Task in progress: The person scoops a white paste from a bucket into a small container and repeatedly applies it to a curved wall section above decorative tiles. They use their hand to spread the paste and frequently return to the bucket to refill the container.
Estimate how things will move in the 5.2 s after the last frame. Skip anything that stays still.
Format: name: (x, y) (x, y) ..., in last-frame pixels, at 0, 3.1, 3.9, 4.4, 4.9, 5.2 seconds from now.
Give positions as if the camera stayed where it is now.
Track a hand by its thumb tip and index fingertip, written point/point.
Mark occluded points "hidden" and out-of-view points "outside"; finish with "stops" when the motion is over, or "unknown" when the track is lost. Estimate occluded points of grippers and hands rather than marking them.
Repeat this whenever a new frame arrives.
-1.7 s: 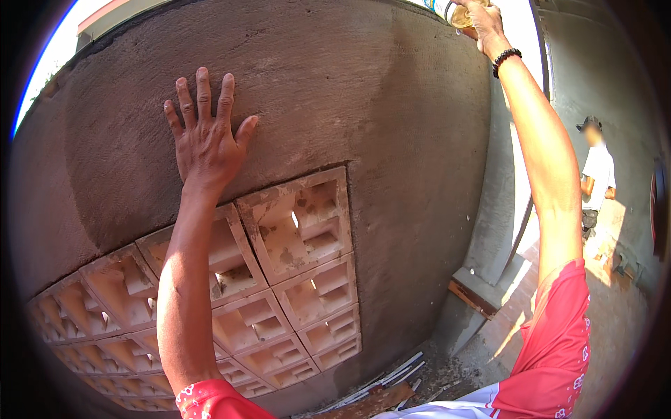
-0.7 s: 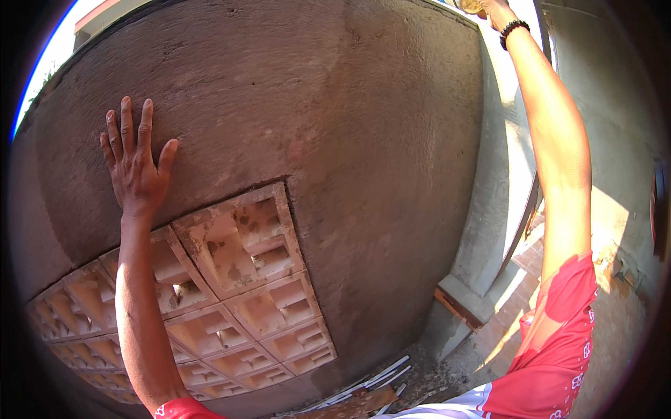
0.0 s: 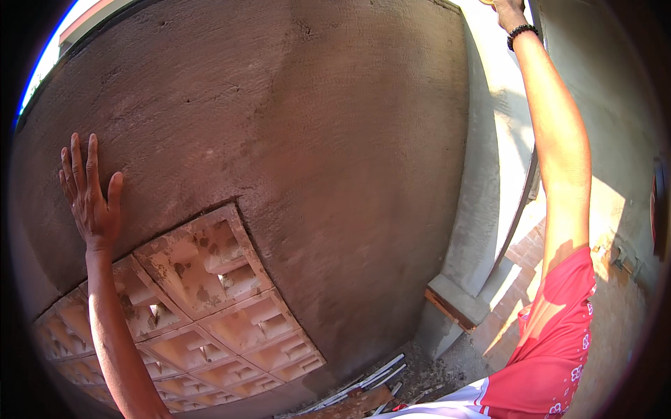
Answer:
small white plastic container with blue label: (489, 2) (468, 272) (524, 399) outside outside outside
left hand: (118, 170)/(94, 134) (102, 157)/(89, 130) (330, 317)/(354, 291) (322, 248)/(331, 216) (327, 284)/(342, 258) (339, 305)/(353, 282)
right hand: outside (472, 281)/(483, 268) (523, 409)/(532, 401) outside outside outside

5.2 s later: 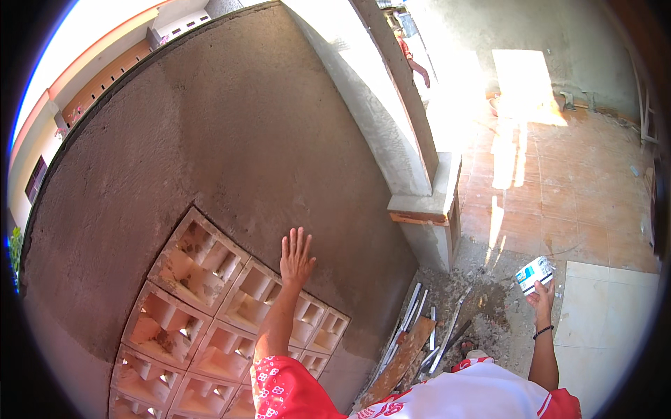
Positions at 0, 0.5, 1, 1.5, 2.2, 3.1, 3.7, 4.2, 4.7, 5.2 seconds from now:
small white plastic container with blue label: (535, 274) (525, 266) (513, 261) (518, 274) (441, 356) (463, 391) (450, 386) (449, 389) (452, 385) (430, 354)
left hand: (315, 259)/(312, 235) (315, 245)/(310, 218) (240, 156)/(221, 135) (281, 205)/(271, 180) (427, 360)/(426, 342) outside outside outside outside (426, 367)/(414, 354)
right hand: (538, 282)/(548, 276) (530, 273)/(539, 264) (517, 269)/(525, 259) (526, 284)/(531, 271) (448, 373)/(452, 345) (466, 389)/(473, 383) (446, 388)/(460, 384) (454, 390)/(461, 385) (463, 387)/(462, 375) (450, 359)/(446, 346)

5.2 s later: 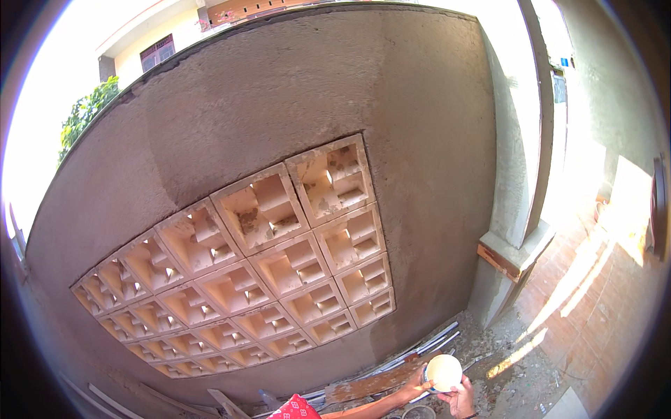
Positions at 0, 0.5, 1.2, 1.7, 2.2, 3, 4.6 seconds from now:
small white plastic container with blue label: (442, 374) (448, 321) (450, 194) (384, 6) (401, 11) (433, 41) (459, 109)
left hand: (435, 381)/(431, 366) (435, 328)/(433, 315) (376, 201)/(354, 167) (313, 102)/(296, 76) (306, 104)/(291, 78) (304, 100)/(285, 74) (298, 101)/(282, 74)
right hand: (452, 390)/(455, 377) (466, 357)/(482, 319) (460, 228)/(469, 191) (388, 3)/outside outside (423, 25)/(423, 28) (475, 116)/(472, 105)

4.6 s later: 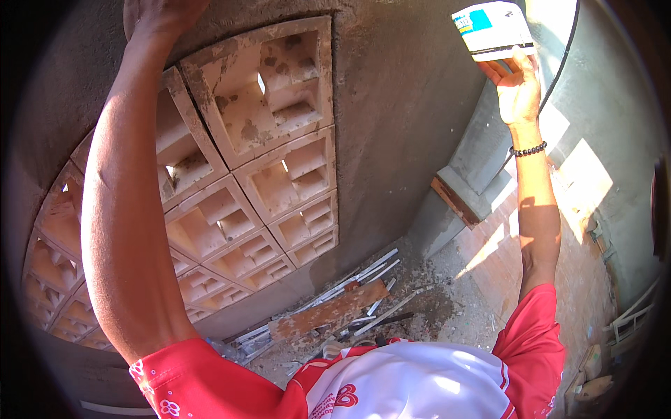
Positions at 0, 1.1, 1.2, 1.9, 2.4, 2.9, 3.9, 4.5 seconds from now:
small white plastic container with blue label: (493, 31) outside outside (489, 51) (476, 174) (430, 335) (429, 318) (432, 322)

